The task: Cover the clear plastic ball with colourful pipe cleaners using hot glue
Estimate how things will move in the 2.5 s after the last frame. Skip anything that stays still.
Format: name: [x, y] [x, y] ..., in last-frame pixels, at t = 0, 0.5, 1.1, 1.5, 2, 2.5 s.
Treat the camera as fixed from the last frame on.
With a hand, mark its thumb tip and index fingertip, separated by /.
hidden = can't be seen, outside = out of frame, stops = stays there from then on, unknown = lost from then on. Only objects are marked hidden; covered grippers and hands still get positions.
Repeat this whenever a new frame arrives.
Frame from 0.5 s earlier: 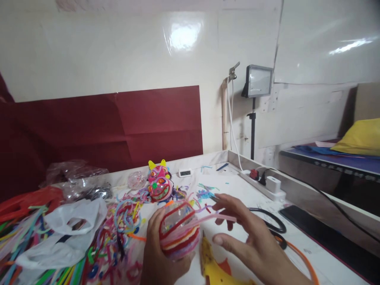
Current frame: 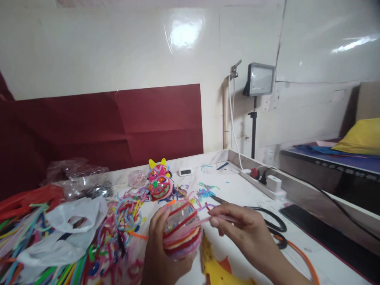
clear ball striped with pipe cleaners: [182, 230] [182, 231] [182, 231] [180, 230] [178, 227] [175, 226]
light pink pipe cleaner: [197, 224] [196, 219] [193, 234] [207, 231] [220, 248] hidden
left hand: [188, 237]/[169, 210] [185, 238]/[173, 214] [186, 241]/[178, 216] [183, 240]/[173, 213] [180, 239]/[171, 211] [180, 235]/[168, 210]
right hand: [209, 221]/[208, 220] [203, 215]/[203, 220] [220, 235]/[213, 241] [227, 234]/[231, 238] [231, 248]/[239, 249] unknown

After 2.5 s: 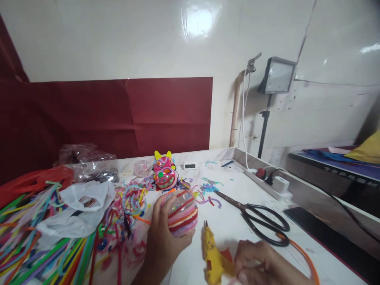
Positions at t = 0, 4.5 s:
yellow hot glue gun: [216, 260] [236, 253]

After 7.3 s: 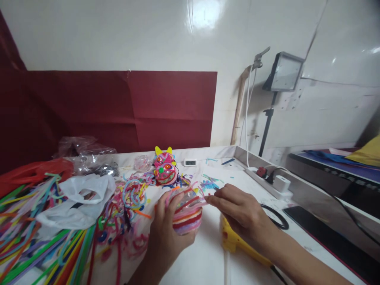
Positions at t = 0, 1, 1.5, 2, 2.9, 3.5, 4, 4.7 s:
light pink pipe cleaner: [192, 208] [189, 210] [188, 212] [187, 214] stops
left hand: [188, 221]/[181, 195] [188, 221]/[182, 195] [188, 223]/[183, 196] [188, 222]/[185, 198] [188, 222]/[185, 199] [190, 222]/[184, 200] [190, 223]/[186, 203] [191, 223]/[186, 205]
right hand: [222, 201]/[205, 201] [209, 203]/[193, 206] [201, 208]/[195, 215] [195, 208]/[197, 217] [194, 208]/[195, 219] [199, 210]/[198, 208] [203, 213]/[203, 212] [201, 209]/[200, 209]

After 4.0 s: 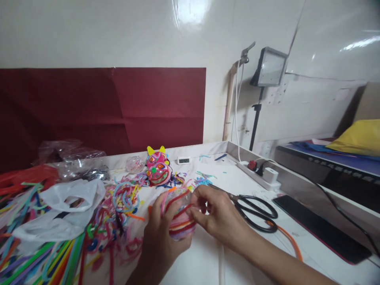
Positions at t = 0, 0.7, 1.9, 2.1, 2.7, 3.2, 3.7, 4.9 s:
clear ball striped with pipe cleaners: [179, 215] [179, 215] [187, 221] [187, 222] [189, 224] [190, 223] [190, 224] [186, 224]
light pink pipe cleaner: [181, 217] [180, 217] [184, 221] [184, 221] [188, 220] [191, 217] [190, 217] [186, 217]
left hand: [184, 222]/[178, 202] [185, 222]/[179, 205] [191, 236]/[186, 203] [190, 233]/[187, 203] [179, 216]/[186, 202] [179, 216]/[185, 203] [177, 216]/[184, 204] [172, 218]/[181, 205]
right hand: [195, 212]/[195, 210] [193, 208]/[192, 208] [196, 216]/[189, 215] [196, 217]/[189, 214] [198, 215]/[189, 216] [205, 210]/[199, 213] [202, 212]/[198, 215] [197, 212]/[194, 218]

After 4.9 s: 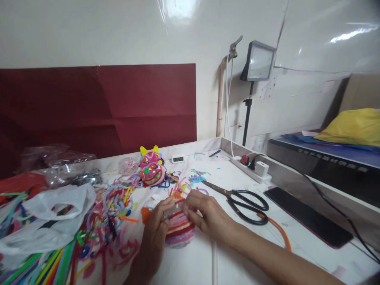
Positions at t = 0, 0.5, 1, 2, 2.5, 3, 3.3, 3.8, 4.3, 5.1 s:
left hand: [165, 219]/[174, 205] [165, 220]/[174, 205] [165, 219]/[176, 204] [163, 218]/[172, 203] [163, 220]/[174, 206] [160, 221]/[175, 207] [169, 213]/[174, 207] [168, 215]/[178, 208] [179, 248]/[181, 208] [179, 237]/[179, 207]
right hand: [189, 211]/[186, 218] [192, 211]/[185, 214] [194, 211]/[186, 215] [193, 209]/[187, 213] [189, 215]/[188, 214] [189, 217]/[189, 209] [187, 218]/[189, 210] [185, 219]/[190, 205] [184, 218]/[191, 206] [180, 218]/[189, 213]

